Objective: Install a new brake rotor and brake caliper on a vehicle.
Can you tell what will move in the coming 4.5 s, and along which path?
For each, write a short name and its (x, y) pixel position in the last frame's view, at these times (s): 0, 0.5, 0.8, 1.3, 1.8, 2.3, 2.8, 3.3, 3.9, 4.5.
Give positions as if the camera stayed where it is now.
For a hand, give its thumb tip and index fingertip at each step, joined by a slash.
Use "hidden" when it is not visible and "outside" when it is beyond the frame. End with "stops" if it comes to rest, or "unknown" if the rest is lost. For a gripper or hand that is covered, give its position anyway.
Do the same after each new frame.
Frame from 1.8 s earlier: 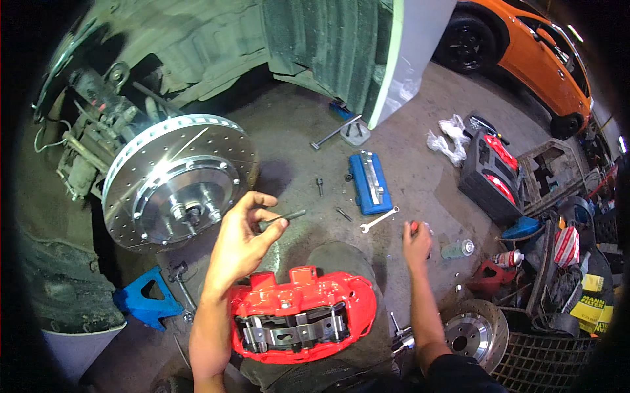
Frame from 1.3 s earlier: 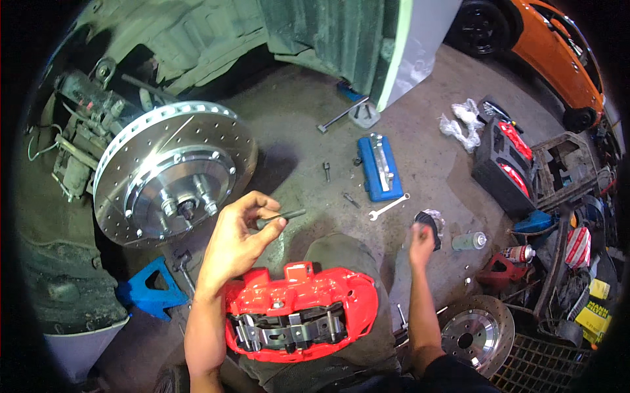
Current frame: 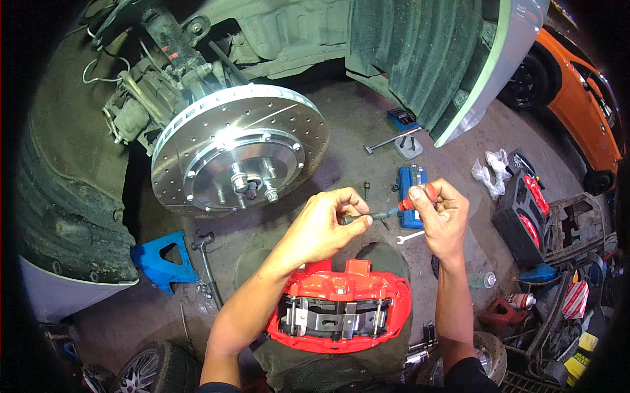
small red threadlocker bottle: (416, 198) (433, 207) (440, 211) (451, 216) (416, 196) (413, 195) (429, 209) (441, 219) (417, 201) (414, 201)
left hand: (367, 222)/(359, 216) (369, 197)/(363, 191) (385, 196)/(376, 194) (369, 224)/(364, 215) (372, 223)/(366, 213) (367, 219)/(362, 210) (362, 216)/(357, 209) (369, 225)/(363, 216) stops

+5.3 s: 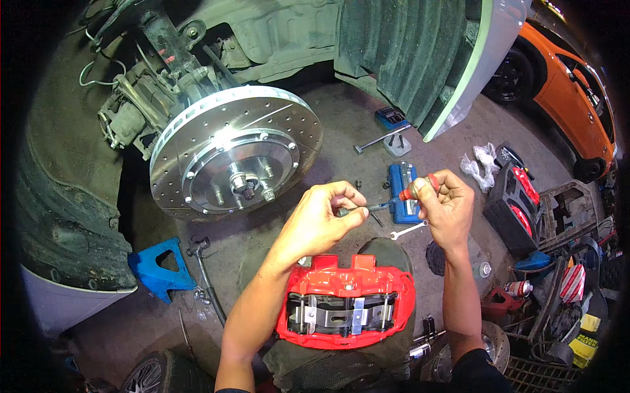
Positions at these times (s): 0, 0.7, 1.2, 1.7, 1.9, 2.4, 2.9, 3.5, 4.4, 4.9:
long dark caliper bolt: (361, 209) (354, 207) (329, 205) (381, 202) (362, 212) (338, 226) (391, 175) (329, 62) (293, 84) (279, 89)
small red threadlocker bottle: (416, 190) (416, 259) (406, 264) hidden hidden hidden hidden hidden hidden hidden
red Brembo brake caliper: (345, 304) (345, 304) (345, 304) (345, 304) (345, 304) (345, 286) (374, 235) (357, 106) (325, 92) (311, 103)
left hand: (363, 214)/(359, 207) (343, 216)/(338, 210) (329, 209)/(321, 197) (387, 209)/(364, 194) (342, 235)/(330, 225) (346, 316)/(348, 302) (407, 280)/(371, 246) (399, 133)/(364, 139) (363, 119)/(333, 136) (350, 123)/(322, 140)
right hand: (418, 182)/(421, 187) (406, 258)/(417, 254) (406, 266)/(416, 267) (387, 236)/(396, 212) (376, 230)/(378, 214) (355, 220)/(348, 224) (406, 172)/(394, 180) (354, 66)/(334, 68) (313, 78)/(300, 86) (292, 79)/(279, 87)

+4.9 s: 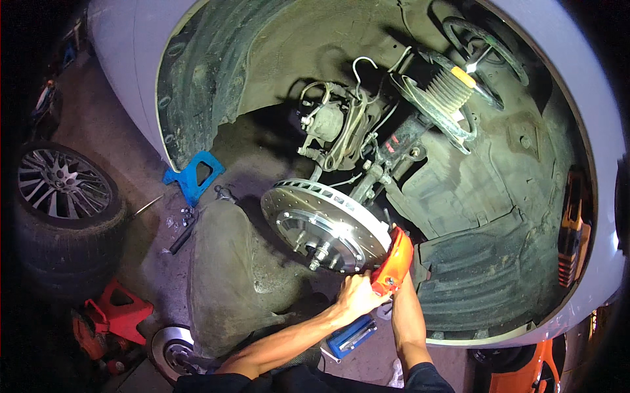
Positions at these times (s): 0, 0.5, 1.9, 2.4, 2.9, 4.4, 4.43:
long dark caliper bolt: (389, 218) (375, 216) (402, 257) (402, 252) hidden hidden hidden
red Brembo brake caliper: (393, 262) (381, 261) (346, 252) (341, 259) (344, 266) (340, 242) (339, 242)
left hand: (390, 291)/(368, 276) (377, 290)/(351, 273) (330, 268)/(339, 266) (324, 266)/(335, 265) (327, 269)/(337, 267) (323, 262)/(332, 261) (322, 262)/(332, 262)
right hand: (400, 223)/(391, 219) (387, 230)/(378, 223) (409, 270)/(411, 262) (405, 259)/(408, 250) (414, 261)/(418, 253) (405, 239)/(401, 243) (404, 241)/(401, 244)

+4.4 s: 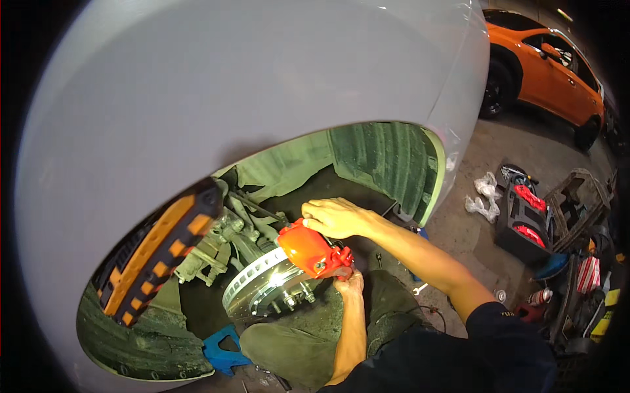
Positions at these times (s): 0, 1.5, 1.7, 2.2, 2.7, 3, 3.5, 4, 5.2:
long dark caliper bolt: hidden (343, 219) (324, 216) (333, 209) hidden hidden hidden (325, 207) (322, 203)
red Brembo brake caliper: (315, 251) (305, 258) (312, 256) (330, 256) (344, 254) (347, 254) (349, 255) (333, 235) (320, 240)
left hand: (332, 269)/(334, 260) (311, 289)/(321, 263) (316, 291)/(327, 264) (319, 284)/(330, 260) (322, 275)/(336, 256) (323, 277)/(335, 256) (325, 273)/(335, 254) (323, 272)/(334, 251) (348, 256)/(319, 262)
right hand: (305, 218)/(313, 215) (353, 221)/(350, 210) (336, 217)/(331, 204) (335, 212)/(329, 200) (332, 199)/(338, 202) (329, 195)/(344, 209) (331, 202)/(347, 212) (323, 191)/(342, 204) (326, 193)/(330, 195)

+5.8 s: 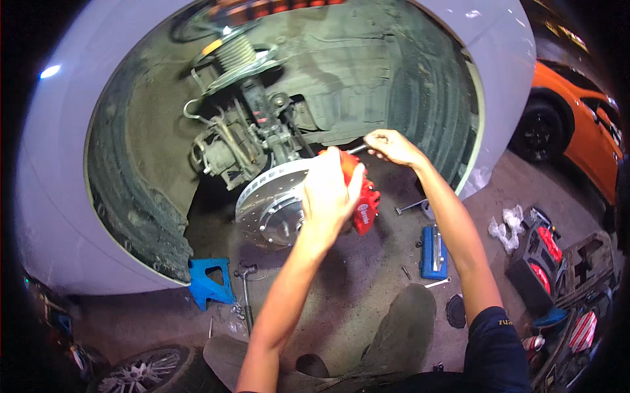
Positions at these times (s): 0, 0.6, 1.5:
red Brembo brake caliper: (358, 195) (325, 190) (318, 183)
left hand: (364, 170)/(343, 157) (360, 131)/(338, 134) (354, 114)/(334, 120)
right hand: (368, 137)/(369, 147) (363, 222)/(353, 229) (319, 257)/(328, 243)

